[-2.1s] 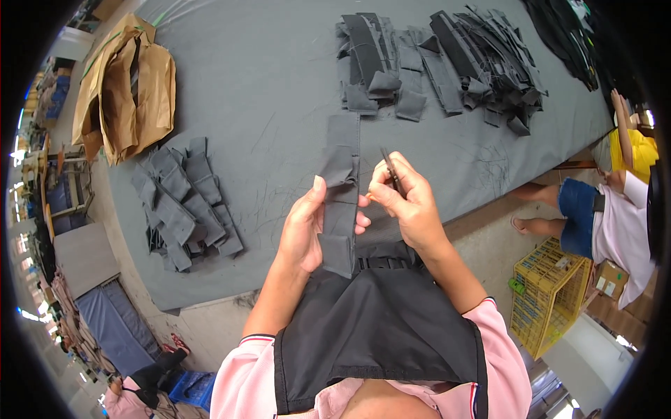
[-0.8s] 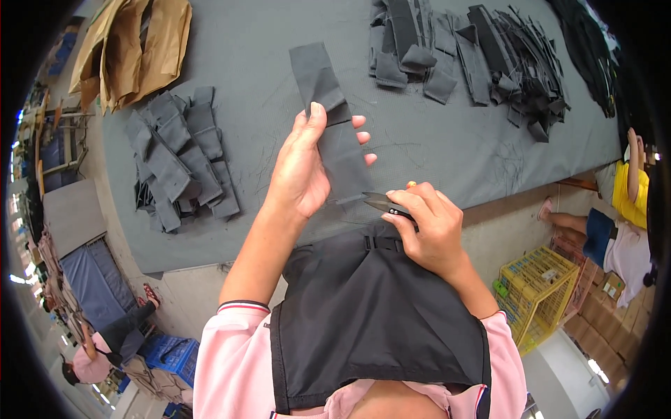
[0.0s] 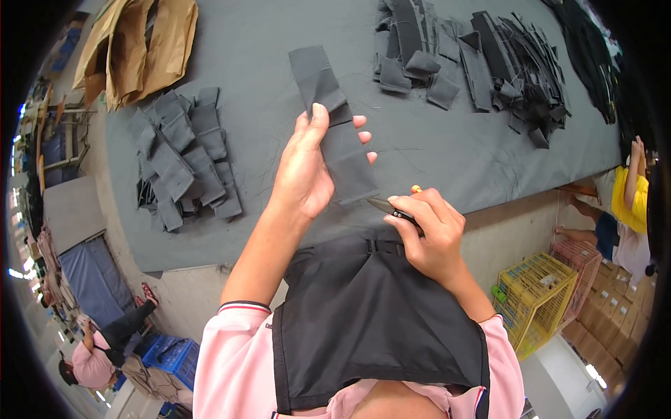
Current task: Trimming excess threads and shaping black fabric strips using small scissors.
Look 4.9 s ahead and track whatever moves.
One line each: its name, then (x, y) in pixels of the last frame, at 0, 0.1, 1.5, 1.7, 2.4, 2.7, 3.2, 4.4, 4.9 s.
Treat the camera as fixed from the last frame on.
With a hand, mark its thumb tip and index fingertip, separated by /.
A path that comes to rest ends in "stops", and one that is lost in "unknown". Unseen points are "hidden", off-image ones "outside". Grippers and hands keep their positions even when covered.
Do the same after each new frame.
dark grey fabric strip: (338, 134) (338, 134) (345, 146) (345, 144) (348, 142) (347, 144) (367, 133) (346, 139) (355, 144)
small black thread snips: (396, 212) (388, 212) (376, 249) (405, 201) (392, 196) (395, 193) (399, 189) (417, 195) (394, 197)
left hand: (315, 102)/(339, 107) (317, 103)/(341, 108) (336, 107)/(342, 105) (338, 110)/(340, 103) (343, 111)/(343, 102) (340, 113)/(342, 104) (363, 112)/(352, 87) (336, 127)/(325, 99) (346, 132)/(335, 105)
right hand: (390, 213)/(396, 197) (386, 216)/(391, 200) (373, 242)/(372, 221) (391, 211)/(403, 183) (394, 209)/(396, 184) (376, 201)/(387, 174) (390, 197)/(396, 179) (406, 201)/(416, 179) (395, 203)/(403, 185)

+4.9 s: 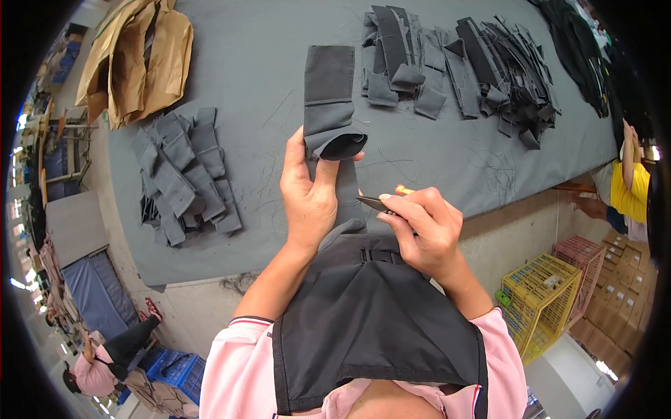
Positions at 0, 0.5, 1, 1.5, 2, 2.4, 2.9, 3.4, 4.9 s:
small black thread snips: (383, 207) (383, 210) (397, 213) (360, 250) (343, 266) (402, 222) (381, 220) (398, 239) (373, 216)
left hand: (334, 148)/(324, 123) (334, 150)/(326, 124) (332, 146)/(329, 131) (331, 140)/(324, 118) (337, 126)/(335, 118) (343, 131)/(330, 109) (346, 133)/(334, 109) (348, 136)/(336, 111) (334, 143)/(337, 133)
right hand: (385, 213)/(390, 196) (380, 218)/(388, 201) (385, 219)/(391, 203) (366, 238)/(354, 217) (360, 245)/(342, 233) (387, 232)/(395, 207) (388, 228)/(386, 212) (394, 247)/(392, 228) (374, 220)/(382, 211)

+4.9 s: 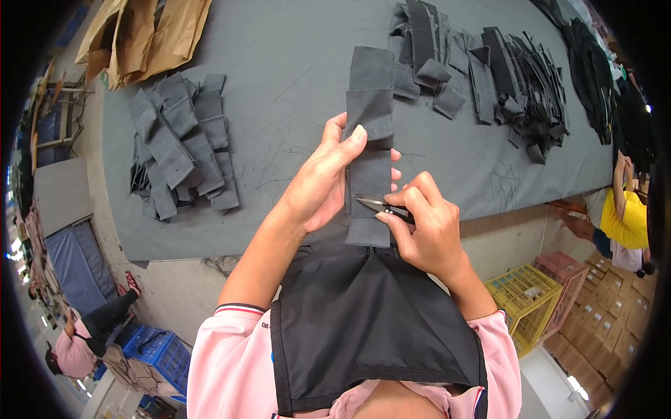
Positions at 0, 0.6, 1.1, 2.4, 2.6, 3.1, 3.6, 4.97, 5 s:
dark grey fabric strip: (370, 150) (369, 156) (369, 186) (332, 208) (337, 215) (337, 217) (345, 214) (347, 169) (351, 164)
small black thread snips: (386, 208) (414, 206) (436, 119) (396, 204) (388, 200) (390, 198) (376, 198) (364, 241) (373, 230)
left hand: (360, 126)/(356, 118) (361, 168)/(361, 131) (370, 209)/(352, 179) (347, 198)/(339, 167) (351, 204)/(343, 171) (352, 212)/(344, 174) (361, 229)/(351, 190) (326, 132)/(333, 137) (325, 138)/(327, 135)
right hand: (385, 213)/(397, 204) (396, 196)/(401, 168) (412, 120)/(406, 131) (382, 208)/(395, 190) (377, 206)/(390, 188) (382, 205)/(390, 190) (375, 206)/(381, 189) (368, 223)/(358, 211) (373, 218)/(365, 203)

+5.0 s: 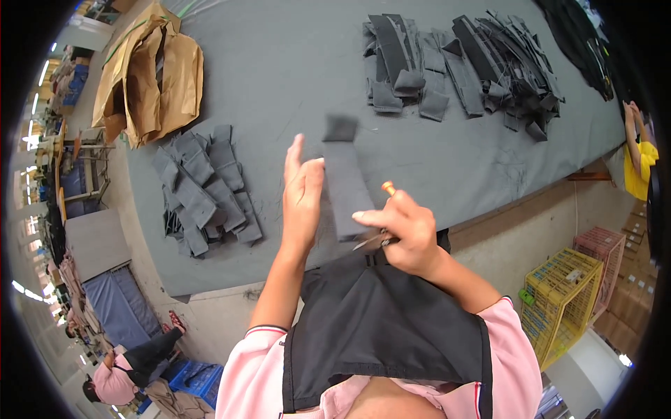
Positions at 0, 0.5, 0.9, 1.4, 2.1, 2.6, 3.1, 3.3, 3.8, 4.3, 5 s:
dark grey fabric strip: (345, 184) (346, 190) (355, 196) (357, 198) (358, 196) (364, 187) (361, 189) (359, 189) (350, 190) (356, 187) (350, 182)
small black thread snips: (375, 240) (402, 181) (385, 187) (378, 195) (390, 189) (413, 172) (416, 177) (417, 177) (404, 182) (413, 179) (410, 171)
left hand: (321, 166)/(325, 162) (344, 183)/(344, 186) (353, 187)/(352, 188) (357, 191)/(350, 198) (361, 190)/(352, 195) (289, 295)/(276, 279) (207, 314)/(206, 307) (198, 286)/(199, 284) (134, 247)/(147, 257) (138, 243)/(171, 265) (128, 377)/(433, 345)
right hand: (375, 229)/(361, 216) (387, 184)/(391, 171) (381, 192)/(386, 174) (378, 198)/(382, 181) (384, 194)/(391, 177) (387, 185)/(396, 186) (391, 188)/(398, 187) (390, 186)/(397, 187) (382, 195)/(387, 190) (385, 188)/(391, 187) (388, 183)/(394, 182)

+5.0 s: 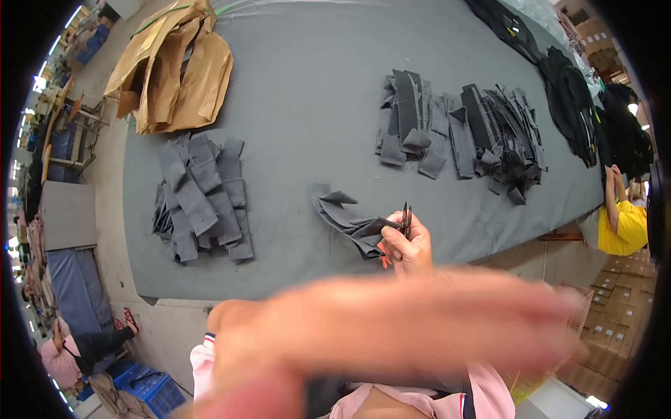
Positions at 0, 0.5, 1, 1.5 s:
dark grey fabric strip: (350, 223) (348, 210) (336, 220) (338, 229)
small black thread snips: (406, 222) (387, 187) (389, 223) (362, 226)
left hand: (284, 405)/(466, 343) (345, 209)/(349, 204) (329, 197)/(325, 220) (326, 202)/(322, 229)
right hand: (385, 229)/(390, 230) (369, 191)/(362, 204) (371, 226)/(382, 210) (358, 222)/(354, 211)

